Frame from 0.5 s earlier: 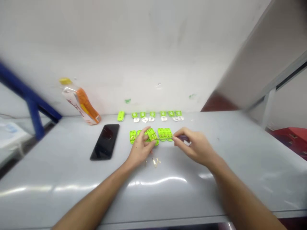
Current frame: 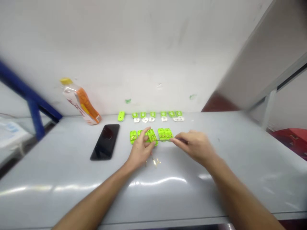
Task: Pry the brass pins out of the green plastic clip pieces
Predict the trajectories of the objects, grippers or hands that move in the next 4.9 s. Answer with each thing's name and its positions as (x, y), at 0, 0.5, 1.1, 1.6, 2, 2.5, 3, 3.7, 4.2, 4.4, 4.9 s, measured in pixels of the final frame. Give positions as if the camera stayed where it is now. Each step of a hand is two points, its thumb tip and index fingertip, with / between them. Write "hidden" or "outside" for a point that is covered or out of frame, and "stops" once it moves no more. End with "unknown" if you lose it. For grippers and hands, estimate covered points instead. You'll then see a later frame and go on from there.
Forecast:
small purple-handled screwdriver: (172, 140) (170, 139) (169, 138) (169, 139) (178, 128) (181, 134) (179, 132) (176, 128) stops
green plastic clip piece: (162, 134) (162, 134) (162, 134) (162, 134) (162, 134) (162, 134) (162, 134) (148, 135) (147, 134) (148, 134) (156, 138)
small brass pin: (157, 160) (157, 160) (157, 160) (157, 160) (157, 160) (157, 160) (157, 160) (157, 160) (156, 161) (155, 161) (162, 138)
right hand: (172, 139)/(176, 142) (172, 138)/(174, 138) (172, 138)/(173, 140) (171, 140)/(171, 140) (180, 130)/(176, 129) (184, 138)/(183, 138) (163, 141)/(162, 136) (159, 152)/(155, 149) (157, 167)/(156, 170) (157, 164)/(157, 166) (164, 139)/(162, 137)

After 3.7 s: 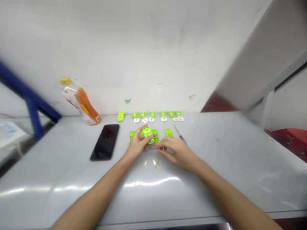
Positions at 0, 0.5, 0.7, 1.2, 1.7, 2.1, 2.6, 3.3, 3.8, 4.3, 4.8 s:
green plastic clip piece: (148, 135) (147, 134) (149, 135) (156, 138) (157, 140) (158, 140) (159, 141) (148, 135) (154, 139) (162, 144) (162, 144)
small brass pin: (157, 160) (155, 161) (155, 161) (162, 138) (161, 139) (160, 141) hidden hidden hidden hidden hidden
small brass pin: (159, 163) (159, 163) (159, 163) (159, 163) (159, 163) (159, 163) (159, 163) (158, 160) (165, 145) (162, 141) hidden
left hand: (154, 135)/(148, 125) (153, 134)/(147, 125) (154, 135)/(149, 125) (161, 143)/(157, 129) (163, 146)/(159, 131) (164, 147)/(160, 131) (165, 148)/(162, 133) (154, 136)/(149, 125) (159, 141)/(153, 127) (164, 148)/(160, 130) (164, 149)/(160, 130)
right hand: (159, 152)/(155, 149) (157, 167)/(156, 170) (157, 164)/(157, 166) (164, 139)/(161, 137) (163, 139)/(162, 140) (162, 140)/(161, 142) (160, 141)/(165, 139) (160, 161)/(157, 160) (167, 145)/(164, 143) (163, 141)/(162, 143) (162, 143)/(162, 147)

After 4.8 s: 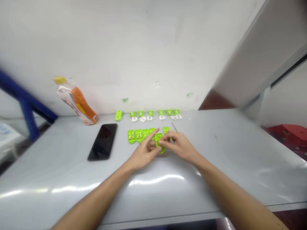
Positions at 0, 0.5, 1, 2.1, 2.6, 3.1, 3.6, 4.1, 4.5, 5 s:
small purple-handled screwdriver: (175, 128) (175, 128) (179, 130) (175, 138) (173, 137) (169, 136) (171, 133) (168, 133) (168, 133) (167, 137)
green plastic clip piece: (160, 142) (157, 140) (154, 141) (155, 142) (153, 141) (147, 135) (146, 133) (144, 131) stops
left hand: (163, 147)/(159, 129) (159, 141)/(157, 128) (155, 140)/(154, 130) (155, 142)/(155, 131) (153, 141)/(153, 131) (149, 137)/(147, 127) (149, 136)/(147, 127) (148, 133)/(145, 123) stops
right hand: (161, 142)/(160, 145) (173, 132)/(174, 133) (180, 136)/(177, 135) (182, 135)/(177, 136) (173, 135)/(175, 134) (169, 134)/(175, 137) (168, 134)/(171, 132) (169, 133)/(168, 131) (169, 135)/(170, 136) (169, 137)/(169, 138)

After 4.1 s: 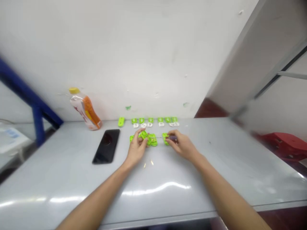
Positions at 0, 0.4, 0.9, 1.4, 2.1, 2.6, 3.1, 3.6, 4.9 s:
small purple-handled screwdriver: (167, 137) (167, 137) (166, 140) (166, 141) (165, 139) (166, 140) (166, 140) (178, 129) hidden
green plastic clip piece: (144, 136) (145, 135) (144, 135) (145, 136) (143, 134) (145, 135) (144, 134) (157, 133) (159, 135)
left hand: (149, 137)/(145, 129) (149, 138)/(146, 129) (149, 137)/(145, 129) (149, 139)/(145, 129) (147, 138)/(143, 128) (148, 139)/(144, 129) (147, 139)/(144, 129) (155, 132)/(157, 126) (154, 144)/(156, 141)
right hand: (167, 138)/(167, 136) (168, 139)/(168, 140) (168, 141)/(168, 142) (166, 141)/(168, 142) (166, 140)/(167, 141) (167, 139)/(170, 141) (166, 139)/(172, 146) (180, 131)/(178, 134) (167, 148)/(163, 134)

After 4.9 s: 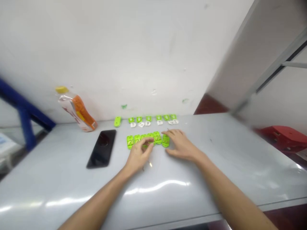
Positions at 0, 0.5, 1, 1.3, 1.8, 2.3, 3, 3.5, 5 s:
green plastic clip piece: (166, 141) (156, 147) (140, 138) (143, 139) (149, 142) (153, 145) (154, 145) (144, 139) (155, 146)
small brass pin: (151, 164) (151, 164) (155, 157) (157, 153) (159, 141) (158, 143) hidden hidden hidden
small brass pin: (143, 169) (143, 169) (143, 169) (143, 169) (143, 169) (143, 169) (143, 169) (143, 169) (156, 147)
left hand: (153, 144)/(155, 141) (157, 147)/(154, 137) (145, 137)/(139, 128) (149, 140)/(142, 129) (155, 147)/(149, 133) (158, 150)/(152, 137) (160, 151)/(155, 137) (151, 142)/(144, 129) (160, 153)/(157, 136)
right hand: (167, 148)/(162, 133) (155, 158)/(153, 136) (151, 168)/(150, 169) (158, 154)/(157, 158) (164, 141)/(162, 140) (160, 144)/(158, 143) (158, 146)/(157, 147) (157, 143)/(158, 144) (158, 147)/(157, 150)

